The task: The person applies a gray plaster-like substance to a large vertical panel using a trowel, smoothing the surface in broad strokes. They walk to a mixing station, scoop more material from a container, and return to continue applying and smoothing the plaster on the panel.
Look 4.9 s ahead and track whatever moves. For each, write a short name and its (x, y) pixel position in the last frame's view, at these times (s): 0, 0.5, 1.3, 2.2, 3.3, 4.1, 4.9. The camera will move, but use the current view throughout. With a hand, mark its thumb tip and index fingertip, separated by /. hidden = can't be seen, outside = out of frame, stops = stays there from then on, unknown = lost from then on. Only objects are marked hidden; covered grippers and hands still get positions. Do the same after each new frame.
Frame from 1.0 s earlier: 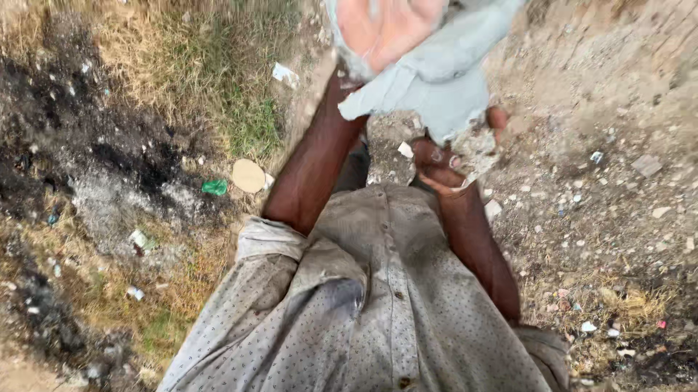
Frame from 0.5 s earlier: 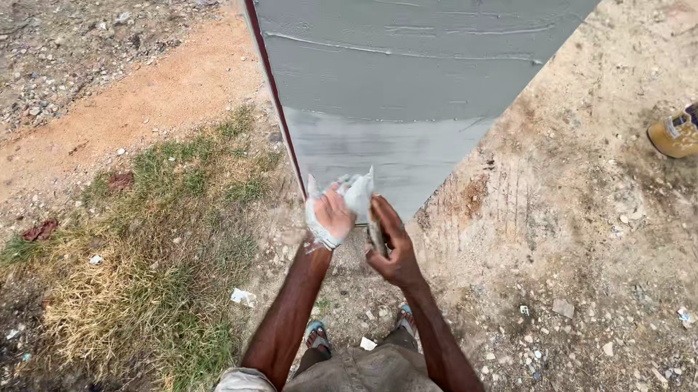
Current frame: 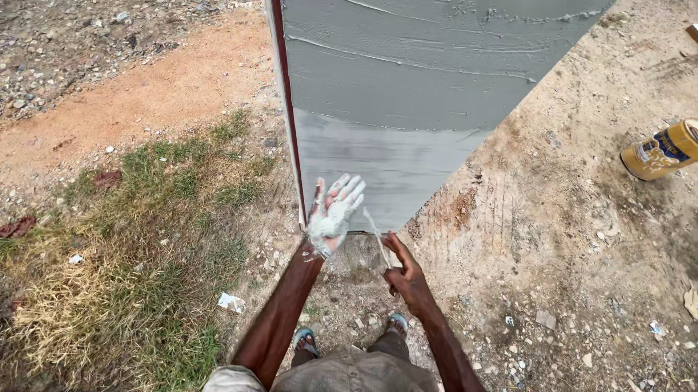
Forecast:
wide plaster-coated putty scraper: (377, 234) (489, 158) (545, 64) (435, 21) (321, 210) (314, 140) (346, 77)
left hand: (320, 182)/(351, 179) (336, 189)/(354, 192) (316, 255)/(334, 251) (276, 274)/(296, 265) (260, 207)/(289, 189) (230, 270)/(247, 247) (225, 196)/(256, 168)
right hand: (384, 275)/(388, 235) (483, 192)/(496, 166) (510, 102)/(548, 72) (403, 74)/(432, 43) (336, 247)/(333, 204) (357, 144)/(322, 141) (365, 128)/(328, 92)

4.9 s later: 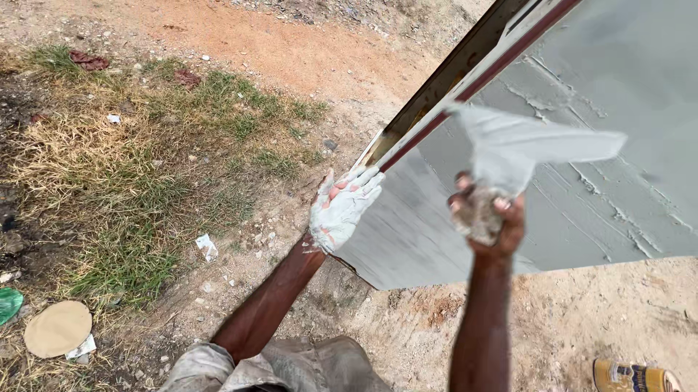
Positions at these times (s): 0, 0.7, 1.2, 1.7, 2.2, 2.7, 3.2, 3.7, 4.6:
wide plaster-coated putty scraper: (507, 163) (585, 296) (693, 272) (687, 268) (674, 251) (469, 267) (376, 231) (673, 271) (664, 246)
left hand: (327, 175)/(362, 170) (342, 162)/(344, 164) (352, 143)/(352, 149) (356, 147)/(355, 156) (351, 157)/(357, 164) (402, 183)/(419, 212) (377, 138)/(402, 149) (350, 146)/(350, 157) (349, 165)/(360, 165)
right hand: (490, 207)/(484, 163) (593, 310)/(581, 303) outside/(689, 272) outside/(691, 268) (682, 251)/(668, 255) (474, 304)/(469, 270) (365, 252)/(386, 227) (697, 268)/(670, 270) (695, 251)/(665, 250)

